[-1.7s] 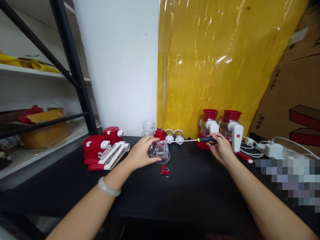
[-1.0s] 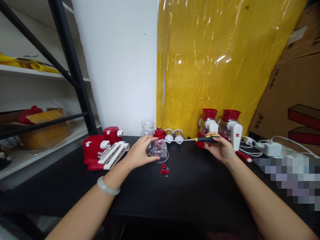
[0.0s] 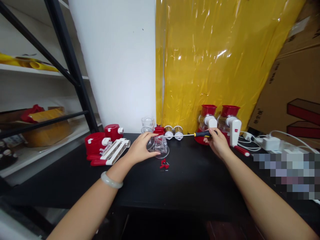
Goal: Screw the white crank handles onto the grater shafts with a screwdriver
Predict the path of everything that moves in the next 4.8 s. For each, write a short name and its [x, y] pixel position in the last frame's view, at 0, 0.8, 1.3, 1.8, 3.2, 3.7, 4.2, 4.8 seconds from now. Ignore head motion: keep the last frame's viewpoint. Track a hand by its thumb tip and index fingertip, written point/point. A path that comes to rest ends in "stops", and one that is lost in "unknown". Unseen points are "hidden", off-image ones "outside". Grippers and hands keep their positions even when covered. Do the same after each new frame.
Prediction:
right hand: [209, 129]/[210, 131] [210, 133]/[210, 132] [208, 130]/[209, 131] [209, 129]/[206, 133] [206, 131]/[205, 134] [205, 133]/[206, 132] [208, 129]/[204, 135] [210, 129]/[207, 132]

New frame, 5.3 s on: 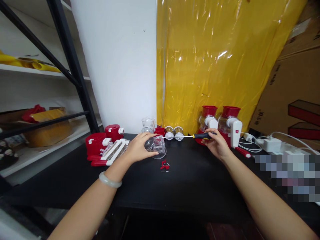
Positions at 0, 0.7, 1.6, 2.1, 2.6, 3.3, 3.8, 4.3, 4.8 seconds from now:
right hand: [209, 133]/[209, 132] [215, 130]/[215, 132] [213, 132]/[213, 133] [211, 132]/[211, 133] [211, 131]/[211, 132] [210, 132]/[210, 132] [210, 131]/[209, 132] [210, 130]/[209, 132] [212, 128]/[206, 136]

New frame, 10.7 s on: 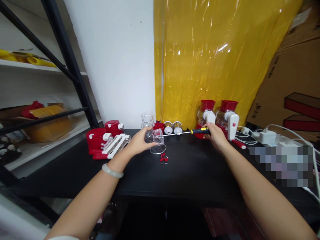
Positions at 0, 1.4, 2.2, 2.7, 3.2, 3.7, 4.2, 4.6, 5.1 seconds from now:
left hand: [157, 144]/[153, 129] [156, 145]/[152, 140] [155, 142]/[151, 139] [155, 142]/[151, 140] [155, 142]/[151, 139] [156, 142]/[152, 137] [156, 142]/[151, 139] [156, 142]/[150, 141] [156, 142]/[152, 137]
right hand: [207, 123]/[204, 127] [208, 122]/[204, 128] [208, 123]/[205, 128] [205, 130]/[206, 126] [205, 128]/[207, 126] [206, 127]/[207, 126] [206, 126]/[208, 126] unknown

